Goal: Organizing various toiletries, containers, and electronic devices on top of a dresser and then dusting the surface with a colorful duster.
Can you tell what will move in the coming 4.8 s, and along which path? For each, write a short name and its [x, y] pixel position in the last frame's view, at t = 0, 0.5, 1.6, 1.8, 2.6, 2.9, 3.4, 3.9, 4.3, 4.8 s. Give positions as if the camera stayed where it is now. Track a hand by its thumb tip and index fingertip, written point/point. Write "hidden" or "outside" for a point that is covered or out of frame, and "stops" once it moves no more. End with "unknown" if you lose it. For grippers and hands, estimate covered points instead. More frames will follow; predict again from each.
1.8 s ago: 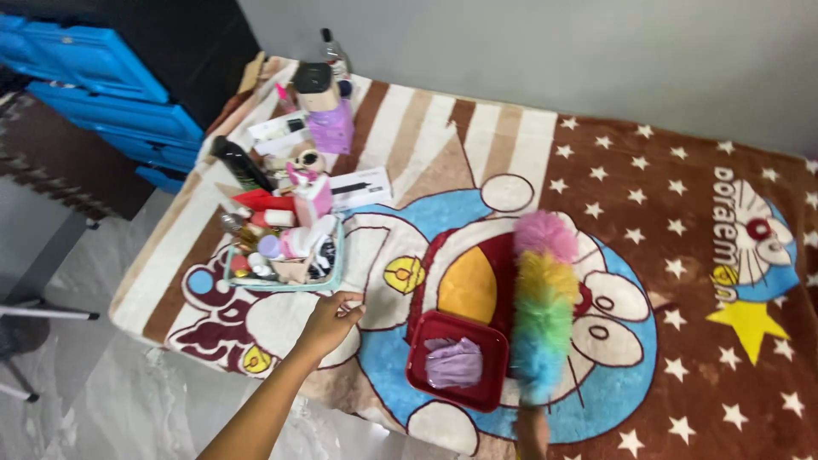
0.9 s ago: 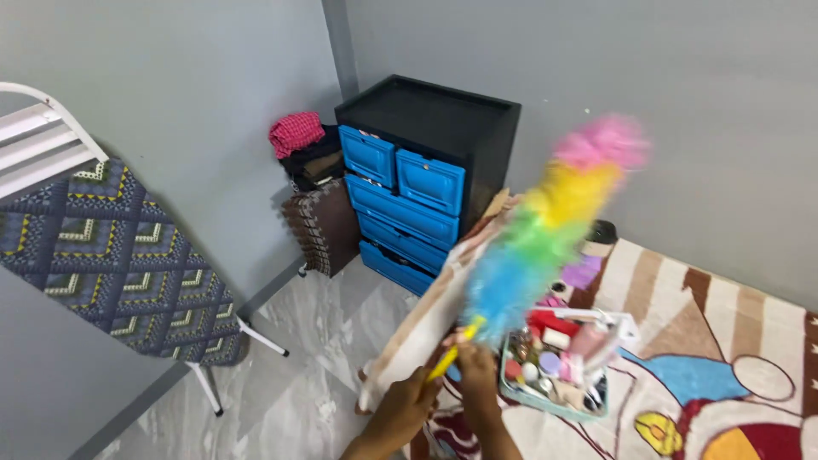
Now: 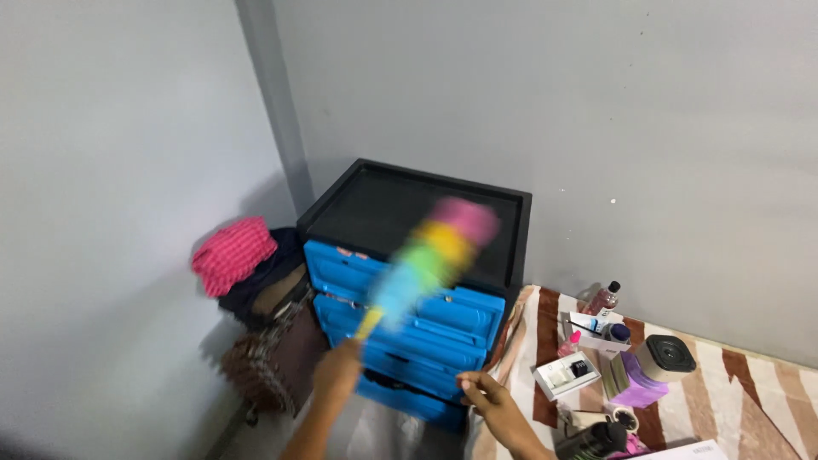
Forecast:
rainbow feather duster: [424, 264] [325, 206] [485, 253] [359, 197] [469, 247] [471, 246] [356, 233] [407, 237] [511, 297] [509, 331]
left hand: [360, 344]/[357, 353] [327, 280]/[325, 293] [384, 297]/[388, 295] [319, 261]/[312, 281] [383, 296]/[387, 281] [390, 303]/[400, 288] [293, 311]/[290, 309] [339, 308]/[343, 304] [414, 383]/[421, 371] [441, 365]/[448, 361]
right hand: [467, 381]/[459, 378] [415, 297]/[414, 302] [485, 275]/[491, 272] [487, 272]/[502, 263] [517, 280]/[523, 274] [514, 301]/[519, 296] [522, 315]/[521, 316] [487, 344]/[481, 347] [450, 351]/[436, 352] [493, 398]/[500, 392]

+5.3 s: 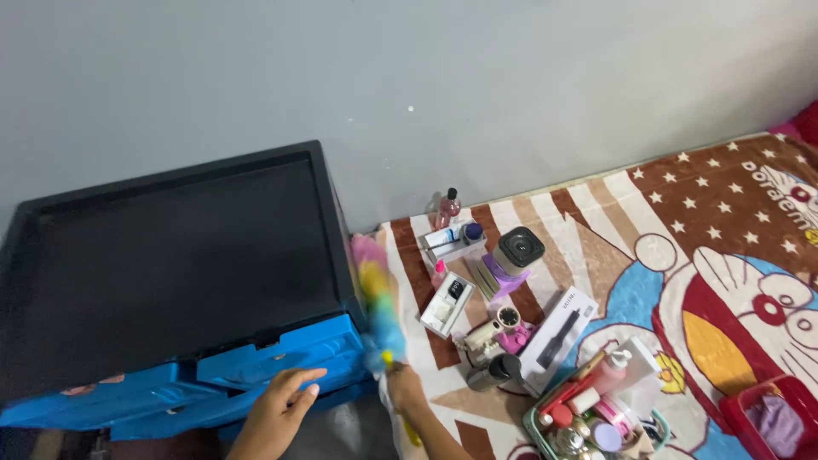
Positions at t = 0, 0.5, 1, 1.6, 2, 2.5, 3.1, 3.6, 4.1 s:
rainbow feather duster: [378, 310] [386, 285] [239, 256] outside outside [192, 285] [447, 300] [416, 312] [407, 338]
small blue drawer: [279, 358] [279, 358] [279, 358] [279, 358] [279, 358] [279, 358] [279, 358] [289, 355] [297, 351]
left hand: [316, 387]/[321, 373] [332, 387]/[336, 382] [114, 415]/[121, 403] outside outside [54, 452]/outside [301, 440]/[311, 430] [252, 381]/[251, 351] [259, 365]/[264, 332]
right hand: [385, 364]/[392, 348] [372, 358]/[363, 360] [185, 378]/[197, 370] [106, 349]/[118, 348] [82, 365]/[102, 362] [133, 407]/[152, 401] [431, 419]/[441, 393] [375, 347]/[371, 326] [336, 346]/[321, 327]

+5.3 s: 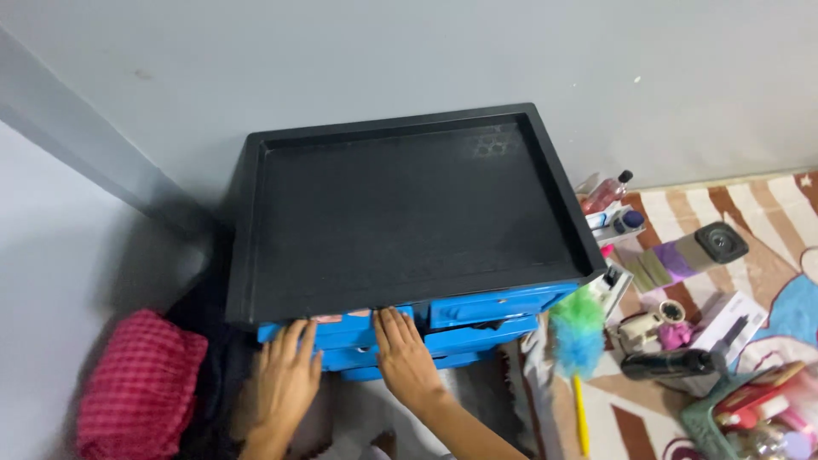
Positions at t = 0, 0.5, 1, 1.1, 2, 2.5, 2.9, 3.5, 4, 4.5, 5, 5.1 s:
small blue drawer: [335, 328] [328, 344] [327, 349] [328, 346] [327, 343] [339, 341] [327, 362] stops
wide blue drawer: [441, 342] [441, 342] [441, 342] [441, 342] [441, 342] [441, 342] [419, 363] [409, 372] [407, 373] [403, 371] [409, 369] [416, 367]
left hand: [318, 353]/[308, 321] [314, 362]/[305, 325] [303, 357]/[310, 319] [300, 361]/[301, 313] [326, 349]/[315, 303] [340, 343]/[330, 312] [405, 386]/[414, 364] [481, 381]/[480, 350] [474, 378]/[476, 346] [471, 380]/[460, 348] [381, 388]/[379, 365] [375, 393]/[373, 371]
right hand: [376, 353]/[376, 316] [341, 366]/[354, 325] [344, 360]/[346, 321] [352, 355]/[351, 304] [380, 338]/[375, 290] [387, 343]/[385, 313] [475, 368]/[486, 349] [485, 378]/[492, 363] [486, 378]/[491, 356] [482, 365]/[488, 354] [402, 401]/[404, 381] [389, 393]/[392, 366]

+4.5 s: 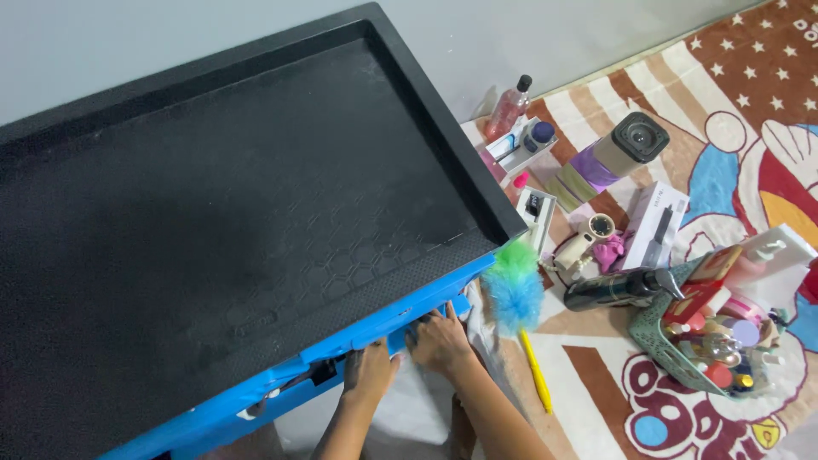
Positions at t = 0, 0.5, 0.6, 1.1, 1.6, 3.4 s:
wide blue drawer: [320, 381] [309, 383] [313, 380] [293, 394] [294, 395] [355, 392]
left hand: [402, 357]/[381, 326] [297, 413]/[286, 388] [290, 423]/[281, 398] [297, 422]/[272, 390] [280, 426]/[269, 392] [306, 395]/[316, 386]
right hand: [408, 342]/[413, 323] [324, 420]/[323, 392] [307, 417]/[304, 382] [301, 399]/[304, 386] [300, 417]/[291, 382] [438, 328]/[425, 328]

